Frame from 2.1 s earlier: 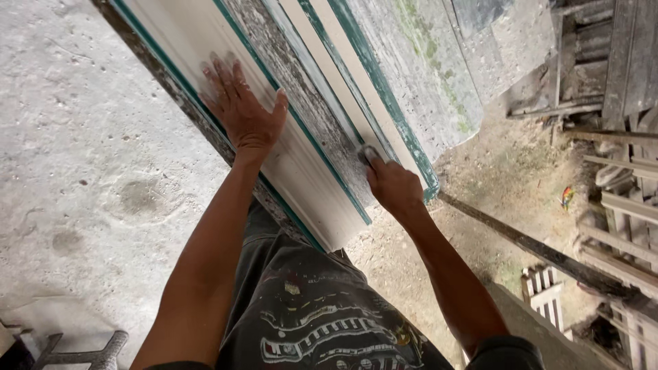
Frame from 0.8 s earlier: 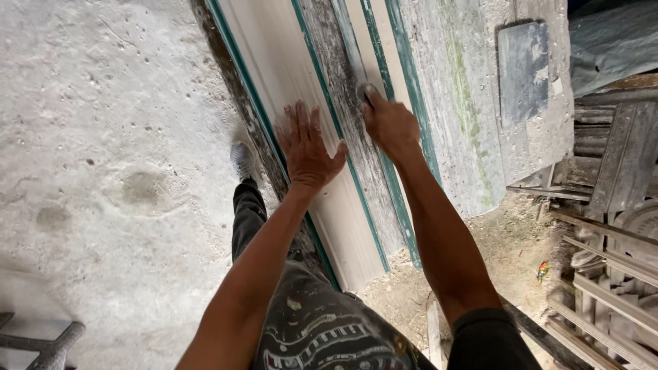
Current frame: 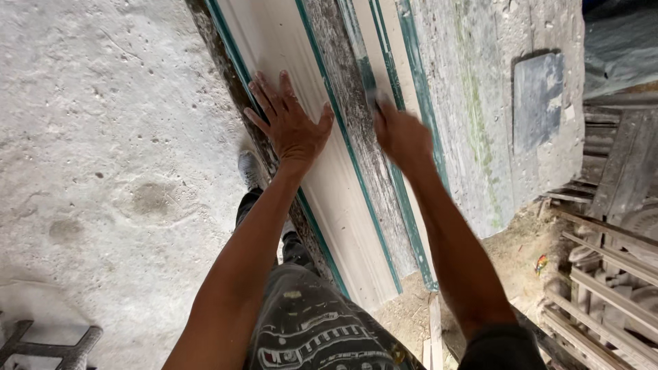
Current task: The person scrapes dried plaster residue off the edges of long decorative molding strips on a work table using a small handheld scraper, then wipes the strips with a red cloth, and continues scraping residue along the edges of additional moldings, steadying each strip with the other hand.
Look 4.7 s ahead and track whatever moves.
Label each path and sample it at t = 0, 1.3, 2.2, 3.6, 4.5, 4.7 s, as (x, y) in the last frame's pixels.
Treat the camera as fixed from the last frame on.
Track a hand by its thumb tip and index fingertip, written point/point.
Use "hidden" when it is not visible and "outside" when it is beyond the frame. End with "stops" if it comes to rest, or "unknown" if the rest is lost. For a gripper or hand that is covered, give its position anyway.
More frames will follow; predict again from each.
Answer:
small metal scraper with red handle: (376, 103) (374, 98) (431, 253) (400, 145) (414, 168) (407, 141)
left hand: (327, 106)/(280, 72) (336, 117)/(291, 84) (345, 158)/(315, 128) (343, 158)/(312, 126) (339, 132)/(298, 97) (324, 94)/(279, 53)
right hand: (376, 116)/(380, 97) (373, 110)/(378, 92) (429, 261)/(433, 247) (401, 162)/(403, 148) (407, 175)/(412, 156) (402, 154)/(407, 136)

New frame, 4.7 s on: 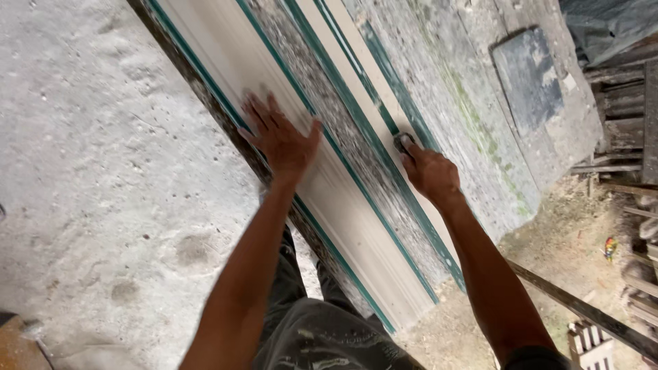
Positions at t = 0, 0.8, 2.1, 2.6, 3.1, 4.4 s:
small metal scraper with red handle: (405, 144) (339, 43) (330, 57) outside outside (366, 78)
left hand: (314, 119)/(267, 93) (325, 137)/(282, 112) (229, 31)/outside (230, 46)/outside (228, 48)/outside (266, 34)/outside
right hand: (403, 157)/(405, 139) (341, 65)/(343, 48) (326, 70)/(331, 53) outside (276, 7)/outside (361, 89)/(372, 80)

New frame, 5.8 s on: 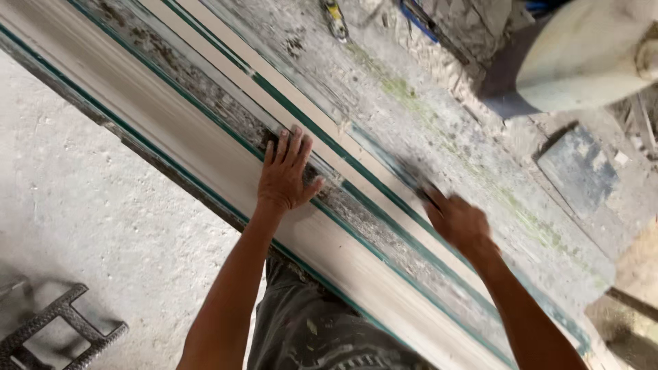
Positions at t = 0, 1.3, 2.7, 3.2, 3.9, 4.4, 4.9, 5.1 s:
small metal scraper with red handle: (425, 190) (334, 104) (333, 97) (298, 59) (268, 26) (288, 54) (318, 62) (319, 70)
left hand: (322, 179)/(308, 140) (324, 174)/(310, 132) (331, 176)/(318, 135) (337, 177)/(325, 135) stops
right hand: (421, 203)/(423, 185) (340, 120)/(342, 107) (332, 108)/(334, 90) (298, 67)/(306, 60) (266, 32)/(278, 32) (286, 63)/(289, 48) (298, 57)/(303, 53) (302, 46)/(306, 58)

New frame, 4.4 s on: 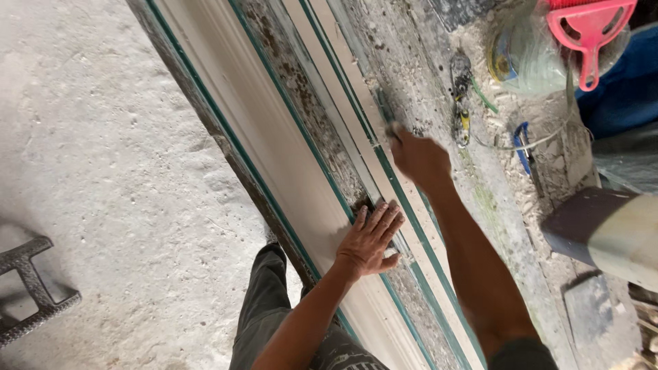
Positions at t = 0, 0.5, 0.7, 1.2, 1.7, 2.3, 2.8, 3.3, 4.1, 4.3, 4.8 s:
small metal scraper with red handle: (395, 135) (422, 155) (413, 156) (498, 349) (426, 315) (410, 263) (374, 171) (398, 224) (387, 204) (355, 145) (382, 194)
left hand: (397, 255)/(400, 214) (397, 257)/(400, 215) (393, 255)/(397, 214) (388, 251)/(392, 212) (339, 202)/(323, 172) (340, 198)/(317, 169) (347, 199)/(322, 169) (321, 161)/(288, 137) (321, 166)/(291, 141) (325, 176)/(295, 149) (286, 114)/(243, 82)
right hand: (392, 143)/(396, 128) (409, 147)/(408, 139) (409, 132)/(404, 140) (491, 347)/(501, 339) (421, 329)/(427, 314) (407, 276)/(410, 259) (375, 188)/(378, 177) (396, 241)/(400, 224) (385, 221)/(387, 206) (353, 159)/(358, 149) (372, 195)/(379, 180)

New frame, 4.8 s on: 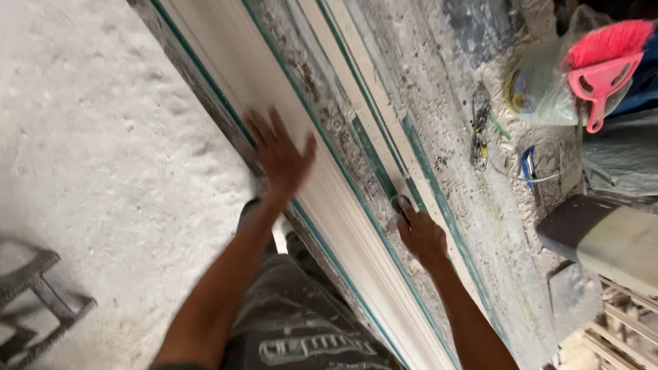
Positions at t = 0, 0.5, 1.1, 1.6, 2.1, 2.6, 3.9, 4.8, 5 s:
small metal scraper with red handle: (403, 207) (323, 44) (307, 17) (423, 199) (379, 122) (417, 209) (343, 61) (386, 109) (368, 49)
left hand: (315, 138)/(274, 112) (302, 102)/(261, 73) (304, 101)/(265, 74) (332, 130)/(325, 88) (335, 147)/(341, 109) (332, 146)/(338, 109) (301, 84)/(302, 33) (296, 76)/(295, 30) (295, 70)/(296, 23)
right hand: (395, 209)/(399, 192) (322, 64)/(329, 52) (310, 31)/(310, 19) (417, 204)/(421, 188) (376, 136)/(378, 120) (410, 215)/(411, 195) (341, 76)/(345, 61) (385, 119)/(387, 111) (371, 66)/(372, 55)

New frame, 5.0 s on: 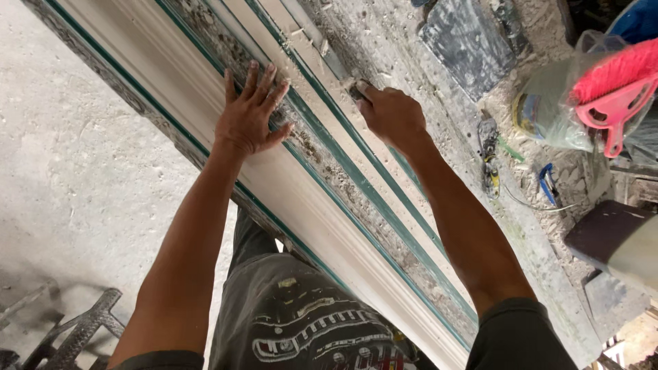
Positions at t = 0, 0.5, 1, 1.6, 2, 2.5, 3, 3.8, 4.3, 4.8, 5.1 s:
small metal scraper with red handle: (361, 91) (388, 130) (433, 191) (415, 159) (339, 66) (369, 105) (371, 89) (356, 69) outside outside (324, 26)
left hand: (292, 124)/(286, 79) (295, 127)/(287, 81) (297, 130)/(290, 85) (298, 129)/(292, 85) (299, 130)/(293, 86) (303, 132)/(298, 88) (303, 129)/(298, 86) (251, 73)/(242, 23) (221, 33)/outside (223, 32)/outside (222, 28)/outside
right hand: (366, 109)/(366, 95) (387, 141)/(390, 130) (424, 193)/(426, 175) (406, 160)/(410, 142) (342, 77)/(343, 67) (367, 113)/(371, 103) (362, 93)/(370, 83) (344, 72)/(356, 58) outside outside (312, 24)/(321, 8)

